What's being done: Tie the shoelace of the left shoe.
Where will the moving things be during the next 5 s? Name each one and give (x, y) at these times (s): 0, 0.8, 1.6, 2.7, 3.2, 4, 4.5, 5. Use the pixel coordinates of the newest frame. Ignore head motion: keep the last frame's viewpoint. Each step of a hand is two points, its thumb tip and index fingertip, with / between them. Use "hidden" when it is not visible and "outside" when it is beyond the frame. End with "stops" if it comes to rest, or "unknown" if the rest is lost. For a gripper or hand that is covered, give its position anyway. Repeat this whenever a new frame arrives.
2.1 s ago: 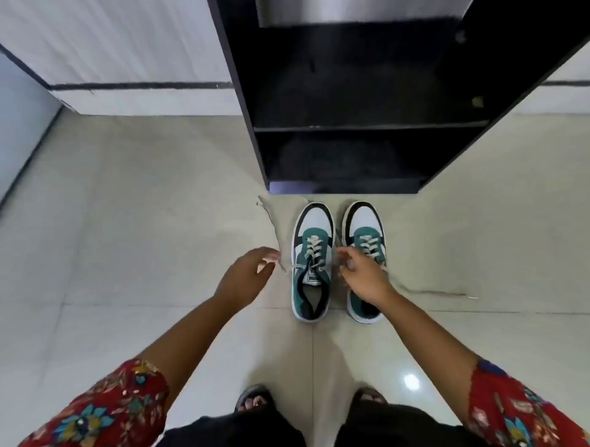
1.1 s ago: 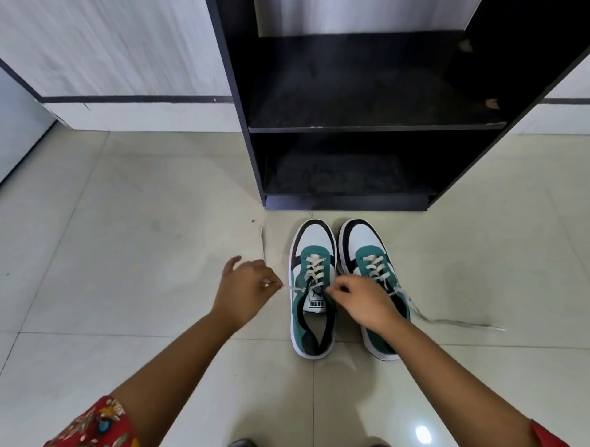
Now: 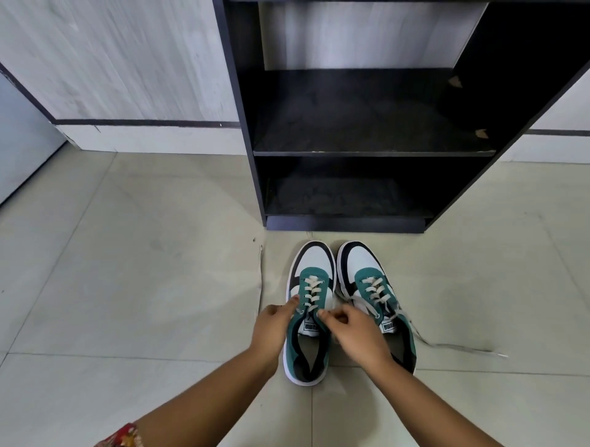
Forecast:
left hand: (295, 294)/(294, 312) (303, 296)/(304, 308) (314, 281)/(327, 278) (247, 287)/(229, 301) (297, 309)/(303, 299) (290, 309)/(291, 312) (287, 282)/(299, 297) (302, 295)/(312, 298)
right hand: (319, 309)/(326, 317) (317, 302)/(319, 307) (315, 296)/(327, 291) (397, 319)/(396, 316) (299, 318)/(325, 315) (351, 317)/(352, 321) (334, 285)/(320, 299) (317, 297)/(320, 290)

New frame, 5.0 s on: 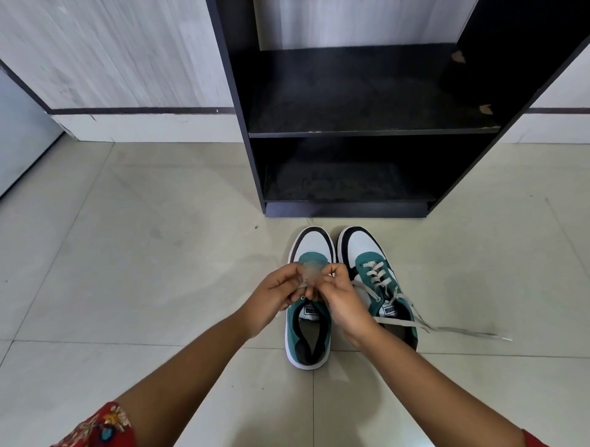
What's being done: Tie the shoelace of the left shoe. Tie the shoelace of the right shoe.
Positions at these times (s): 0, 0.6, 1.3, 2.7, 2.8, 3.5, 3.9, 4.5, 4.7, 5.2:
white and teal sneaker: (309, 300) (309, 300) (308, 300) (306, 302) (306, 302) (289, 298) (291, 299) (295, 289) stops
white and teal sneaker: (378, 290) (378, 290) (378, 290) (378, 290) (378, 290) (378, 290) (378, 290) (388, 298) stops
left hand: (301, 280)/(311, 283) (310, 278)/(306, 279) (301, 284)/(294, 280) (267, 284)/(270, 285) (266, 286)/(269, 285) (264, 288)/(271, 298) (289, 283)/(286, 258) (368, 292)/(364, 290) (369, 293)/(370, 286) (375, 292)/(376, 278)
right hand: (317, 282)/(320, 275) (321, 273)/(317, 278) (317, 272)/(319, 298) (349, 295)/(357, 307) (349, 297)/(359, 308) (291, 328)/(300, 279) (385, 285)/(376, 274) (399, 315)/(403, 313) (397, 305)/(402, 310) (395, 304)/(403, 306)

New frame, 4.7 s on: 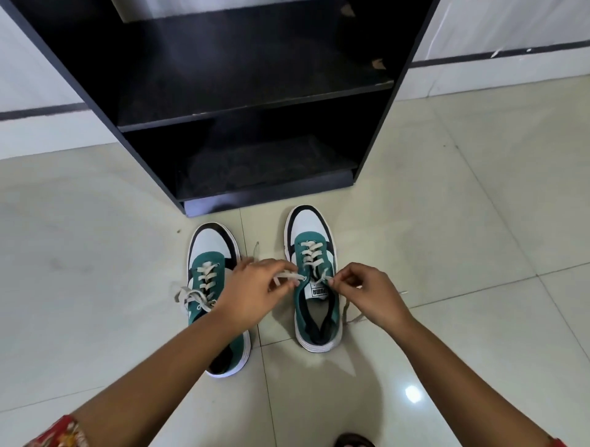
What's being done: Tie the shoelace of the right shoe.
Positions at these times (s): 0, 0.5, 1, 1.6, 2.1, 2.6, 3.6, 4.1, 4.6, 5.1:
left hand: (297, 278)/(299, 269) (303, 274)/(303, 260) (271, 279)/(268, 285) (287, 268)/(291, 291) (308, 259)/(311, 264) (303, 252)/(307, 244) (261, 282)/(259, 278) (293, 280)/(292, 280) (301, 281)/(307, 274) (298, 280)/(297, 281)
right hand: (328, 282)/(334, 286) (326, 281)/(335, 281) (362, 279)/(378, 288) (353, 269)/(355, 302) (330, 258)/(323, 262) (314, 274)/(318, 266) (388, 274)/(395, 280) (339, 279)/(347, 287) (336, 283)/(331, 266) (335, 276)/(334, 274)

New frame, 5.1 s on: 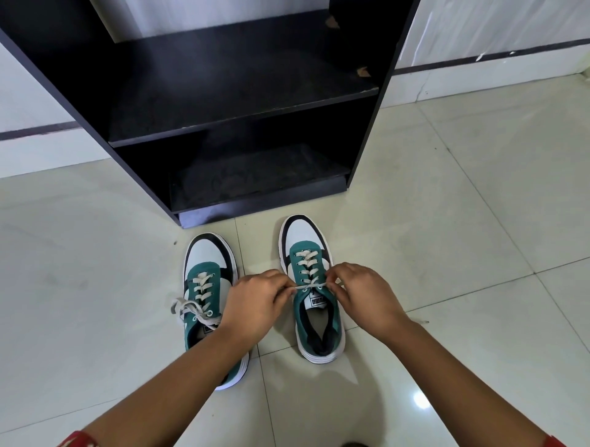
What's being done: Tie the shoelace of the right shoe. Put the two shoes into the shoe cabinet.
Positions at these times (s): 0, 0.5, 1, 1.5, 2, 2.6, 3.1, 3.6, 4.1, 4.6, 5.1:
white and teal sneaker: (211, 308) (211, 308) (211, 308) (211, 308) (211, 308) (211, 308) (211, 308) (211, 308) (211, 308) (209, 312) outside
white and teal sneaker: (313, 288) (312, 289) (313, 291) (310, 292) (310, 293) (310, 293) (313, 294) (312, 292) (313, 295) (300, 291) (297, 90)
left hand: (294, 287)/(293, 288) (287, 287)/(286, 292) (295, 259)/(312, 257) (307, 269)/(313, 267) (303, 278)/(308, 276) (309, 275)/(298, 271) (287, 262)/(287, 274) (289, 268)/(279, 290) (273, 309)/(257, 287) (233, 372)/(216, 374) unknown
right hand: (331, 281)/(330, 279) (335, 283)/(335, 284) (325, 263)/(307, 257) (314, 274)/(306, 259) (315, 269)/(308, 272) (310, 282)/(314, 295) (343, 278)/(344, 278) (349, 289)/(362, 292) (323, 346)/(330, 330) (309, 342)/(316, 320) (382, 373)/(419, 319)

